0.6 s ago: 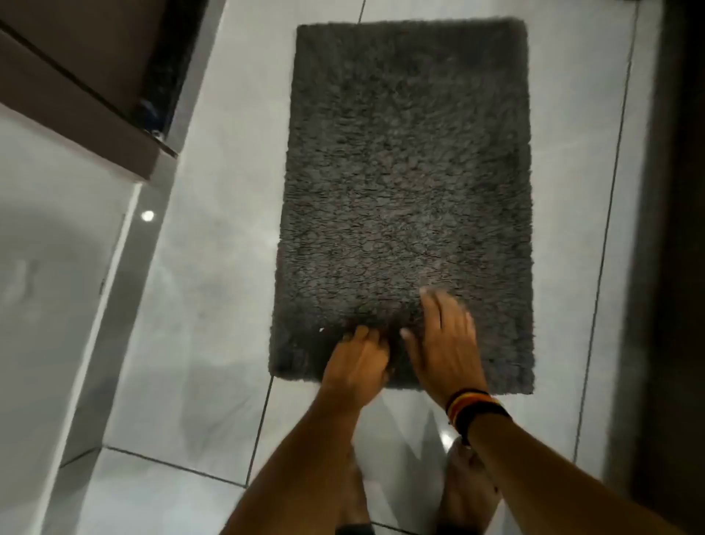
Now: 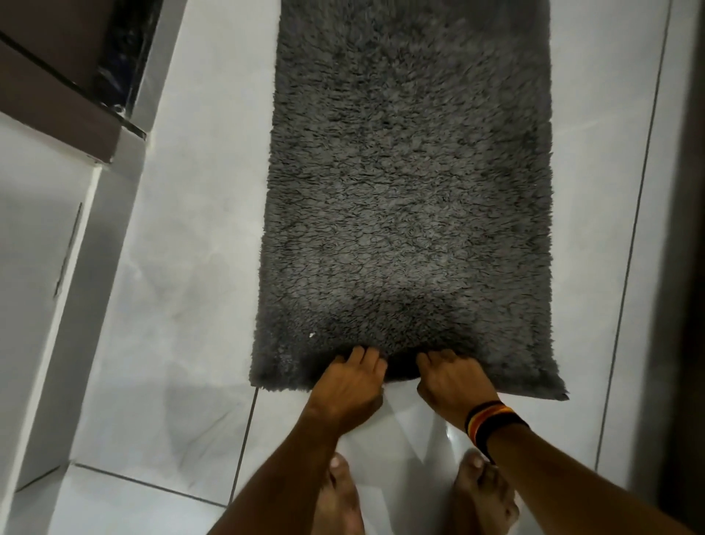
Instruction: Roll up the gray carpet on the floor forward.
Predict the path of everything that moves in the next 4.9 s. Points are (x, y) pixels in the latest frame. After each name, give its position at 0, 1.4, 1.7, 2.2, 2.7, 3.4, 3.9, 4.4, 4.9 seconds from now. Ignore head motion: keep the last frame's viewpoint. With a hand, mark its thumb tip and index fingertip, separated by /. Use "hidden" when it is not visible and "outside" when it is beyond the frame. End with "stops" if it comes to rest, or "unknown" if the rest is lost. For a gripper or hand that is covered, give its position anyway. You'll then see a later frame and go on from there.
gray shaggy carpet with cream backing: (408, 190) (408, 136) (418, 109) (414, 75) (416, 51) outside outside outside outside
left hand: (372, 382)/(375, 361) (364, 270)/(348, 270) (394, 308)/(368, 261) (391, 212)/(374, 175) (381, 155)/(375, 120) (392, 70)/(387, 42) (401, 79)/(398, 33) outside outside
right hand: (431, 396)/(433, 379) (447, 342)/(425, 290) (450, 271)/(420, 231) (433, 244)/(440, 191) (420, 193)/(441, 138) (433, 100)/(459, 69) (428, 34)/(452, 26) (420, 9)/outside outside

